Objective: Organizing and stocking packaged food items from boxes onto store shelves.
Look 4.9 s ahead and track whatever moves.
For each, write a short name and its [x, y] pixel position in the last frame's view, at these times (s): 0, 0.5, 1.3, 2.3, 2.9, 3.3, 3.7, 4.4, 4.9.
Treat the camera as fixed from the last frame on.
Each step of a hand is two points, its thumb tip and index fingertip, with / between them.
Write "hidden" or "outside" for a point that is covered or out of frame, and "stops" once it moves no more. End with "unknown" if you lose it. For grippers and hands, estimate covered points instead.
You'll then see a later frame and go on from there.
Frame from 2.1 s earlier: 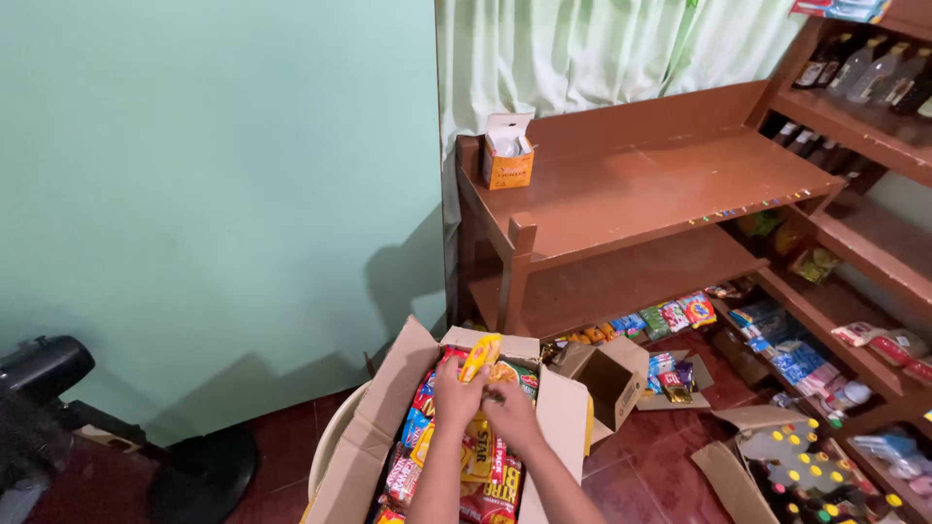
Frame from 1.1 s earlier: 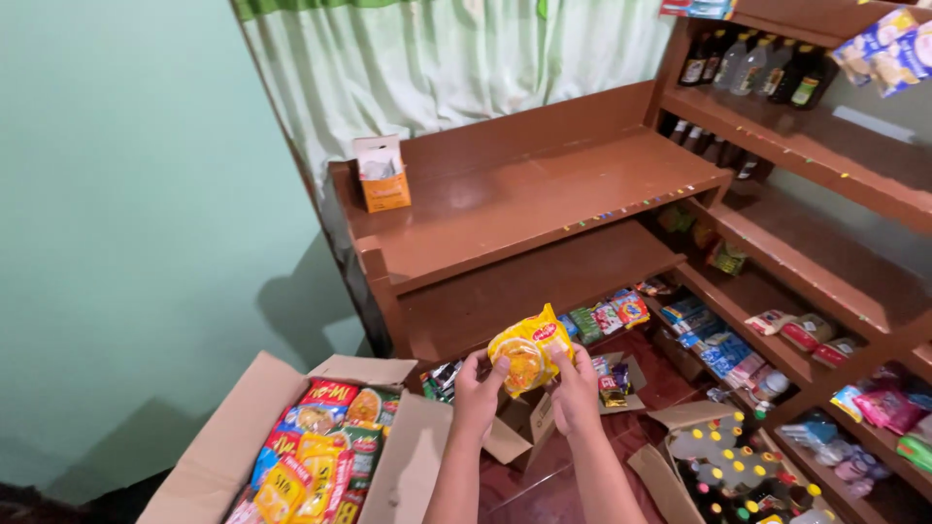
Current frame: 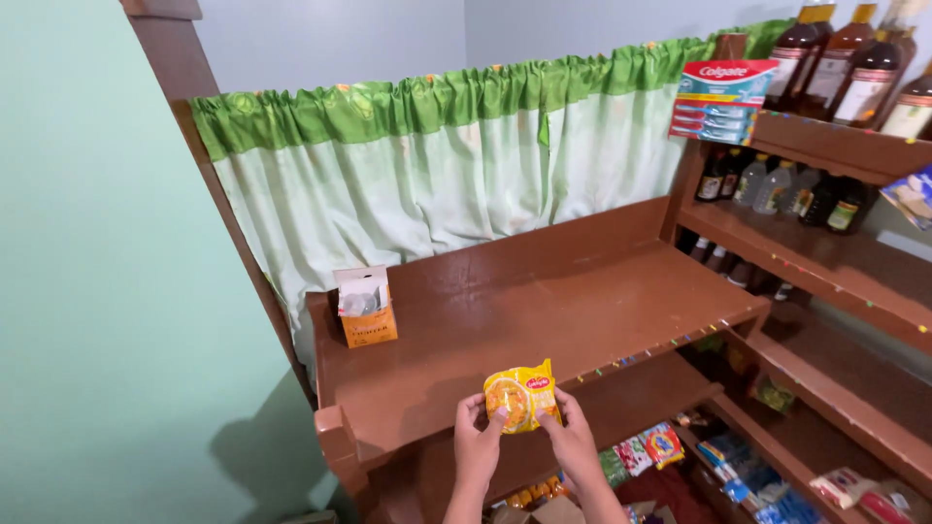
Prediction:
yellow instant noodle packet: [521, 397] [475, 341] [456, 334] stops
small orange lighter box: [367, 313] [367, 313] [351, 301] [411, 267] [433, 276] [451, 284] stops
left hand: [501, 408]/[487, 396] [465, 355]/[449, 343] [347, 313]/[315, 315] [405, 277]/[386, 269] [426, 275]/[407, 268] [438, 278]/[423, 272] [436, 283]/[426, 277] [443, 287]/[426, 280] [434, 277]/[423, 266]
right hand: [540, 411]/[545, 388] [489, 352]/[491, 333] [385, 315]/[396, 285] [419, 278]/[434, 254] [446, 288]/[453, 263] [512, 313]/[503, 303] [511, 314]/[509, 313] [455, 248]/[453, 240] [467, 271]/[469, 267]

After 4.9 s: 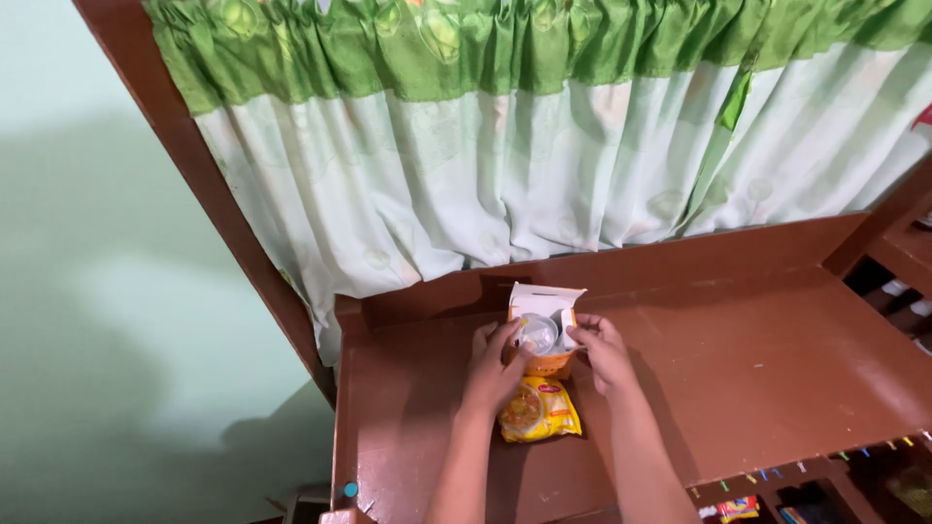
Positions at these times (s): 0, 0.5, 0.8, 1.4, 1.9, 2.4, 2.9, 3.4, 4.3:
small orange lighter box: [543, 335] [541, 344] [542, 351] [548, 354] [553, 350] [633, 352] [898, 401] outside outside
left hand: [528, 346]/[515, 321] [509, 339]/[496, 319] [513, 347]/[509, 334] [510, 339]/[505, 327] [522, 335]/[512, 319] [607, 345]/[592, 318] [850, 389]/[823, 356] outside outside
right hand: [572, 329]/[575, 319] [574, 325]/[579, 312] [572, 323]/[574, 307] [569, 341]/[583, 322] [589, 346]/[585, 317] [616, 393]/[675, 333] [839, 432]/outside outside outside

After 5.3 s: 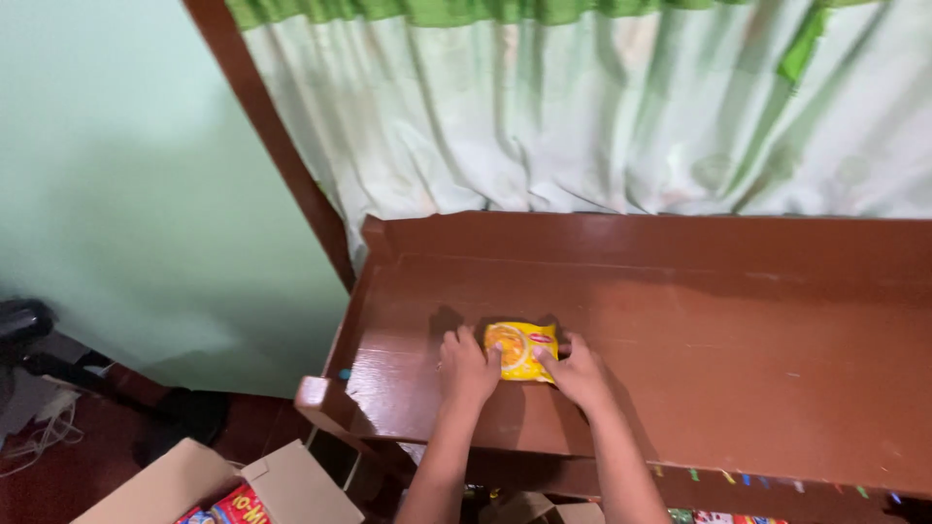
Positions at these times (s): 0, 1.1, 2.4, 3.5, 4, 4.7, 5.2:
yellow instant noodle packet: [521, 351] [400, 245] [408, 241] [404, 255] [424, 264] [427, 275] [443, 295]
left hand: [495, 347]/[469, 330] [397, 271]/[378, 249] [405, 268]/[377, 244] [396, 287]/[376, 263] [423, 294]/[423, 292] [396, 263]/[400, 267] [409, 269]/[417, 276]
right hand: [538, 347]/[562, 330] [418, 280]/[430, 244] [430, 276]/[460, 245] [419, 260]/[435, 270] [437, 244]/[449, 244] [454, 276]/[461, 268] [485, 297]/[486, 293]

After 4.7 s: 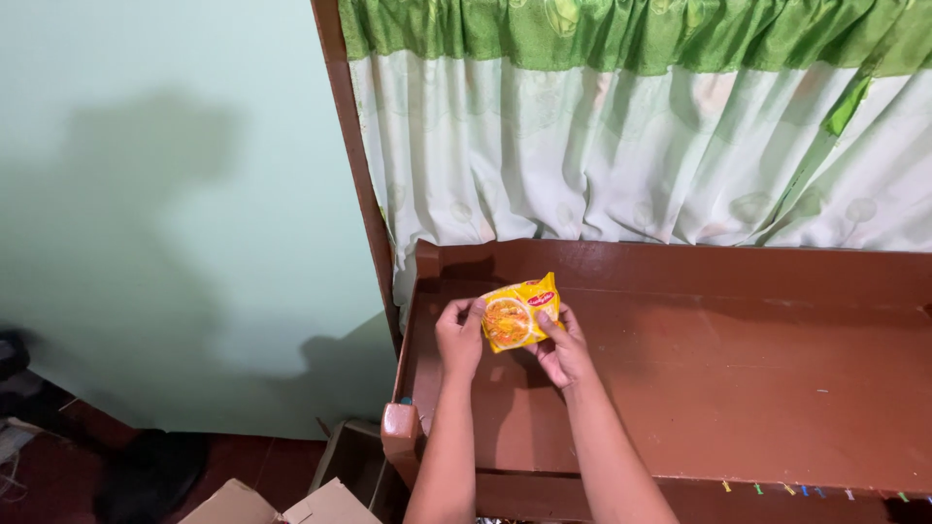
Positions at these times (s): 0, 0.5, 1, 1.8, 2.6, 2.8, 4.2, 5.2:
yellow instant noodle packet: [520, 313] [526, 332] [535, 333] [539, 326] [480, 297] [475, 290] [512, 297] [512, 297]
left hand: [480, 300]/[480, 303] [489, 306]/[493, 312] [456, 303]/[463, 310] [507, 348]/[504, 339] [438, 313]/[434, 308] [431, 303]/[429, 299] [517, 353]/[507, 332] [534, 505]/[524, 472]
right hand: [543, 313]/[545, 304] [562, 333]/[558, 328] [570, 329]/[552, 322] [571, 328]/[556, 320] [493, 309]/[499, 293] [486, 298]/[494, 284] [522, 340]/[534, 322] [564, 478]/[560, 446]

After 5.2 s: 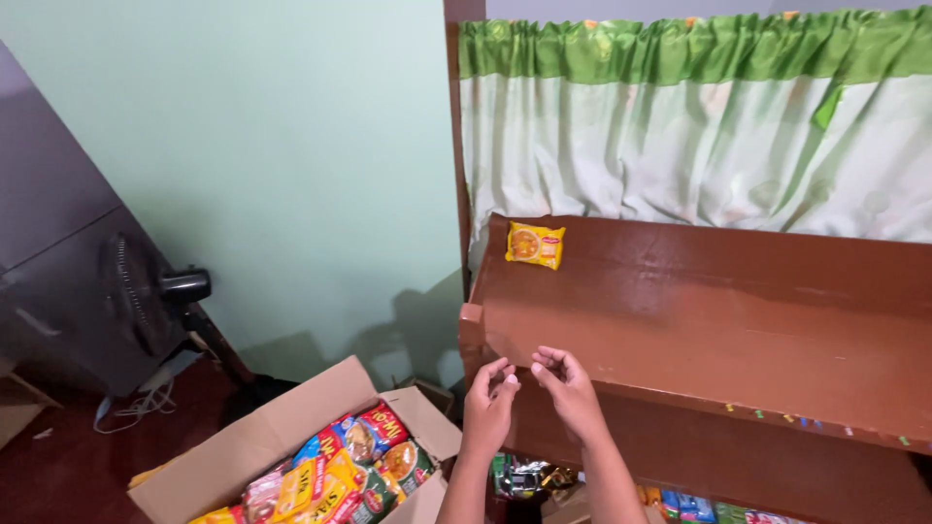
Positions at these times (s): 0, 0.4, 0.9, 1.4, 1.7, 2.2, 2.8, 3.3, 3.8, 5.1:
green pancit canton packet: [373, 495] [373, 495] [373, 495] [373, 495] [373, 495] [373, 495] [373, 495] outside outside outside
yellow Star margarine twin pack: [317, 488] [317, 488] [317, 488] [317, 488] [317, 488] [317, 488] outside outside outside outside
left hand: [511, 380]/[506, 361] [446, 394]/[448, 377] [416, 465]/[427, 445] outside outside [308, 502]/[322, 496] outside/[302, 498] [301, 521]/[309, 486] outside/[316, 490] outside
right hand: [537, 367]/[539, 350] [487, 378]/[492, 363] [466, 461]/[480, 444] outside outside outside/[384, 518] outside/[326, 523] outside outside outside

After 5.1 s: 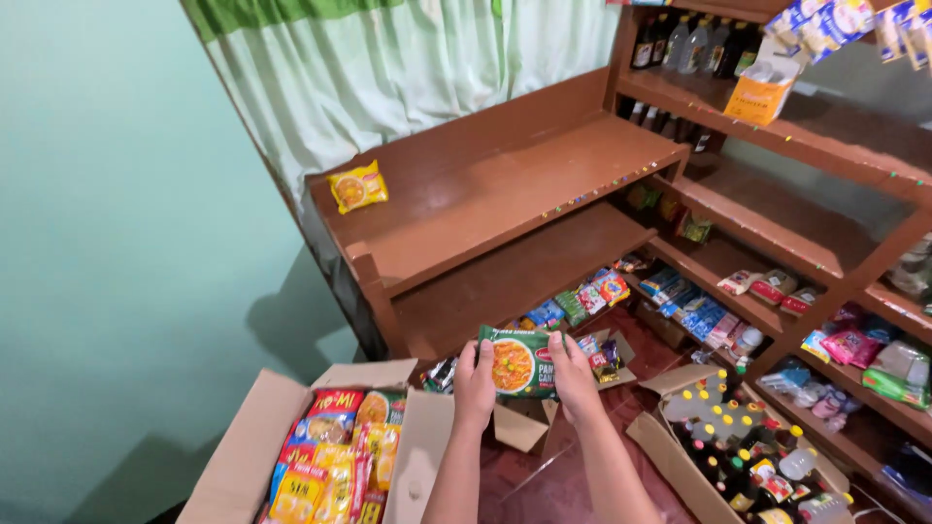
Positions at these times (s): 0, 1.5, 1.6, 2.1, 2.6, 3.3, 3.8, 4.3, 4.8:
green pancit canton packet: [520, 364] [493, 214] [488, 208] [396, 183] [334, 190] [320, 185] [326, 186] [348, 177] [348, 177]
left hand: [485, 341]/[496, 349] [470, 205]/[469, 209] [465, 200]/[465, 204] [371, 175]/[369, 180] [309, 191]/[303, 197] [300, 185]/[294, 195] [321, 196]/[311, 201] [387, 170]/[376, 171] [433, 174]/[420, 171]
right hand: [555, 333]/[536, 334] [515, 184]/[503, 192] [509, 179]/[499, 188] [424, 176]/[427, 177] [359, 178]/[362, 178] [339, 183]/[341, 180] [362, 193]/[364, 183] [413, 154]/[409, 145] [447, 166]/[439, 158]

